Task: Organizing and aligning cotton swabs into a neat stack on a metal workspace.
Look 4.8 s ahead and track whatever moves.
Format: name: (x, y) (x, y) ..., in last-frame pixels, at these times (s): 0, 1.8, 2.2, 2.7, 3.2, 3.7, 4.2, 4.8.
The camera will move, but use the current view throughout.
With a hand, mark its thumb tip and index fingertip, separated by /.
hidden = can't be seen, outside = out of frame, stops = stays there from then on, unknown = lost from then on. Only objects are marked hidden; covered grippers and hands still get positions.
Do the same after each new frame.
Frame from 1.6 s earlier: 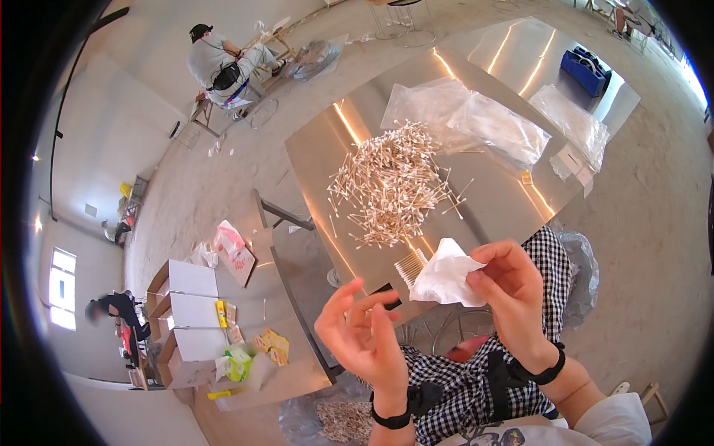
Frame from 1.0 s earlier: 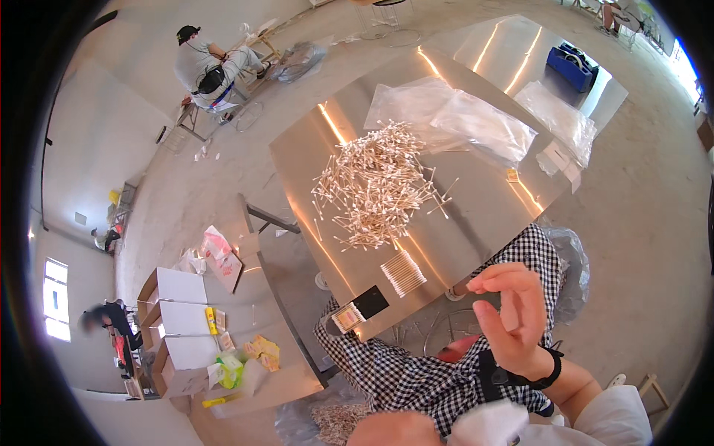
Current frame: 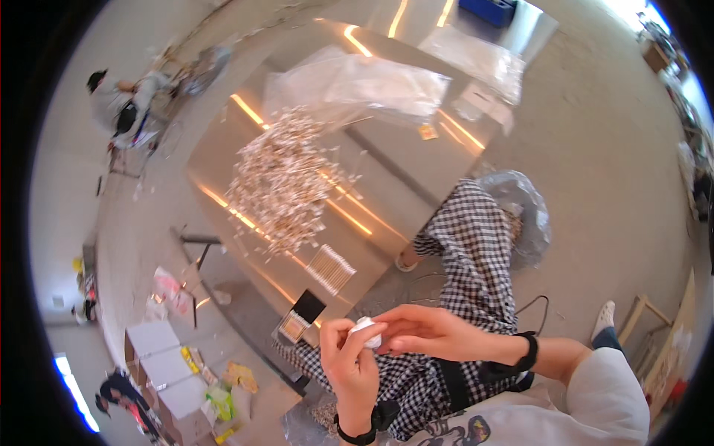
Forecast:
white tissue: (366, 332) (513, 223) (525, 231) (375, 276) (365, 310) (373, 307) (383, 299) (388, 291)
left hand: (363, 345)/(379, 321) (506, 293)/(499, 278) (500, 281)/(493, 270) (379, 293)/(377, 288) (363, 314)/(367, 311) (369, 307)/(374, 305) (382, 306)/(385, 308) (407, 313)/(402, 308)
right hand: (393, 340)/(374, 327) (514, 222)/(513, 220) (531, 235)/(524, 226) (409, 309)/(394, 299) (382, 333)/(368, 321) (387, 323)/(376, 309) (398, 308)/(388, 297) (403, 293)/(413, 284)

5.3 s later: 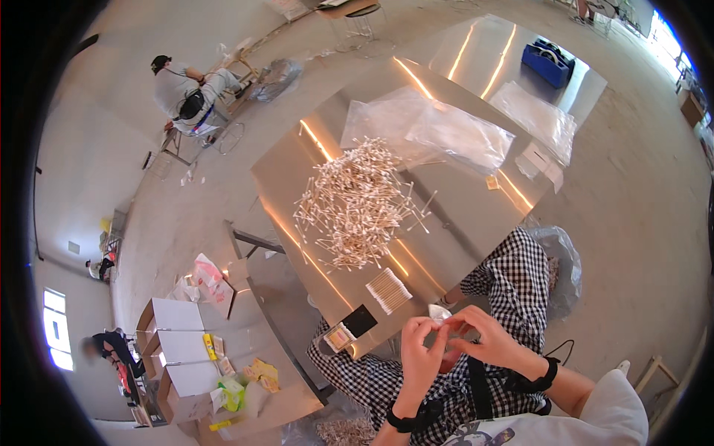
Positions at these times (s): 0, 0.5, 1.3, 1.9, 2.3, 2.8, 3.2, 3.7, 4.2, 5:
white tissue: (440, 316) (566, 292) hidden hidden hidden hidden hidden hidden hidden hidden
left hand: (445, 328)/(440, 326) (431, 346)/(431, 338) (410, 322)/(376, 302) (424, 294)/(382, 276) stops
right hand: (452, 341)/(451, 327) (581, 286)/(582, 284) (490, 242)/(483, 233) (419, 277)/(413, 278) (418, 286)/(419, 290) (419, 284)/(417, 287) (418, 284)/(416, 287) (417, 283)/(414, 285) (417, 282)/(411, 282) (414, 282)/(405, 276)

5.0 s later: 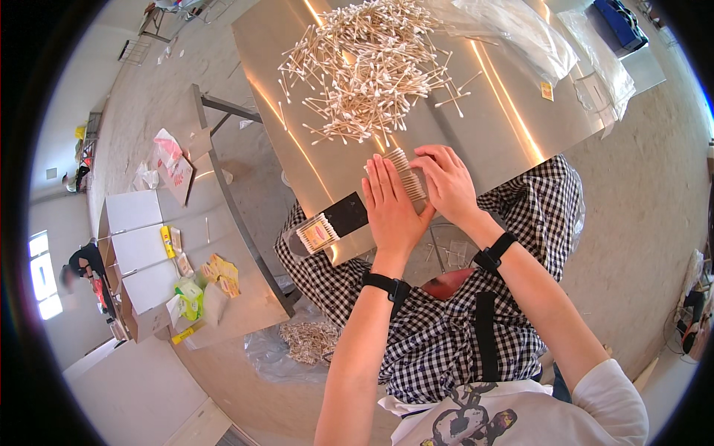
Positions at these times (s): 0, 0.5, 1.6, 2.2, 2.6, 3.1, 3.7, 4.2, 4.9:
aligned row of cotton swabs: (405, 178) (406, 180) (406, 188) (411, 195) (391, 199) (364, 209) (356, 206) (355, 209) (341, 224)
right hand: (427, 175)/(417, 165) (425, 176)/(415, 166) (426, 133)/(421, 128) (420, 164)/(415, 149) (396, 173)/(383, 141) (365, 185)/(345, 156) (355, 193)/(341, 163) (357, 192)/(342, 162) (345, 196)/(327, 169)

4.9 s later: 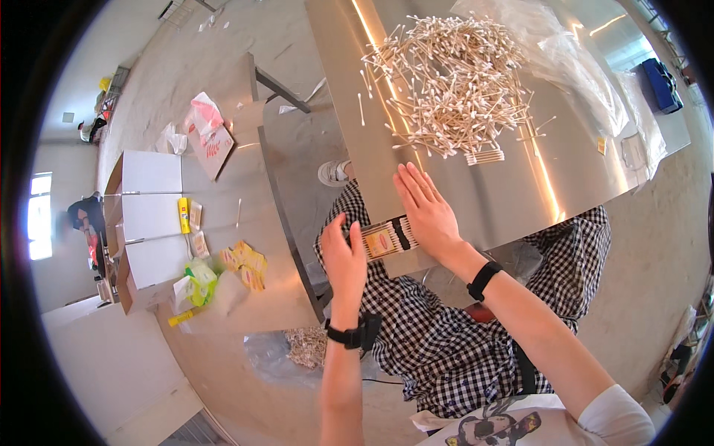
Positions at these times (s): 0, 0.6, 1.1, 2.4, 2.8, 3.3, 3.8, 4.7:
small bunch of cotton swabs: (485, 157) (485, 157) (485, 157) (480, 195) (489, 190) (483, 198) stops
clear packet of cotton swabs: (377, 241) (385, 240) (383, 240) (398, 238) stops
left hand: (353, 224)/(343, 217) (365, 207)/(369, 230) (351, 215)/(357, 227) (452, 185)/(448, 159) (474, 192)/(474, 167) (433, 198)/(423, 179) (482, 115)/(472, 105) (411, 165)/(398, 124)
right hand: (410, 205)/(399, 174) (394, 209)/(387, 179) (401, 200)/(398, 176) (488, 200)/(484, 183) (490, 205)/(489, 190) (485, 205)/(487, 194) (480, 209)/(484, 195) (485, 205)/(489, 198)

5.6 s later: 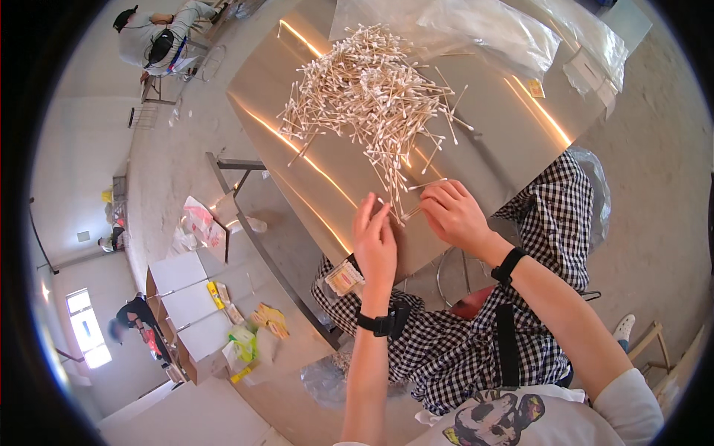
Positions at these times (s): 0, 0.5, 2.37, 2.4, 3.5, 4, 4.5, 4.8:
left hand: (387, 219)/(384, 203) (405, 187)/(379, 178) (415, 223)/(405, 203) (415, 223)/(405, 204) (400, 234)/(395, 232) (417, 220)/(411, 209) (442, 230)/(398, 205) unknown
right hand: (429, 213)/(428, 206) (431, 212)/(428, 206) (431, 211)/(414, 194) (431, 211)/(415, 196) (435, 177)/(430, 175) (455, 196)/(438, 184) (442, 192)/(433, 189) (430, 194)/(418, 195)

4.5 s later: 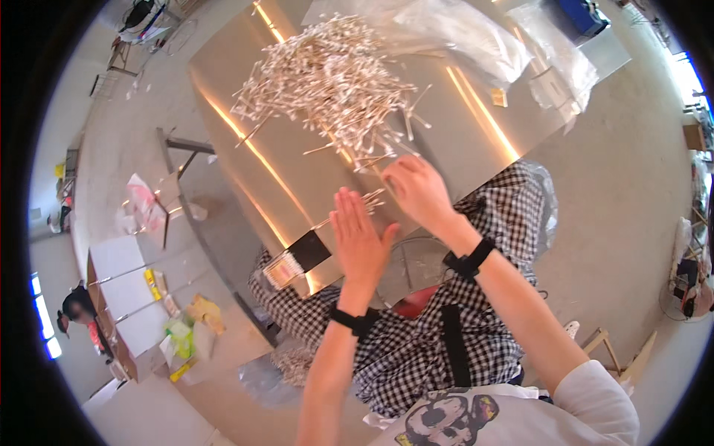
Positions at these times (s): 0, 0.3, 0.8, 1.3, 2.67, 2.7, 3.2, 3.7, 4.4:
small bunch of cotton swabs: (370, 202) (369, 208) (368, 186) (370, 189) (368, 195) (368, 195) (362, 202) (359, 200) (353, 204)
right hand: (398, 183)/(389, 178) (385, 184)/(373, 184) (407, 175)/(397, 158) (557, 232)/(635, 79) (619, 180)/(633, 53) (612, 177)/(624, 47) (379, 207)/(366, 179) (380, 201)/(370, 184) (380, 198)/(372, 186)

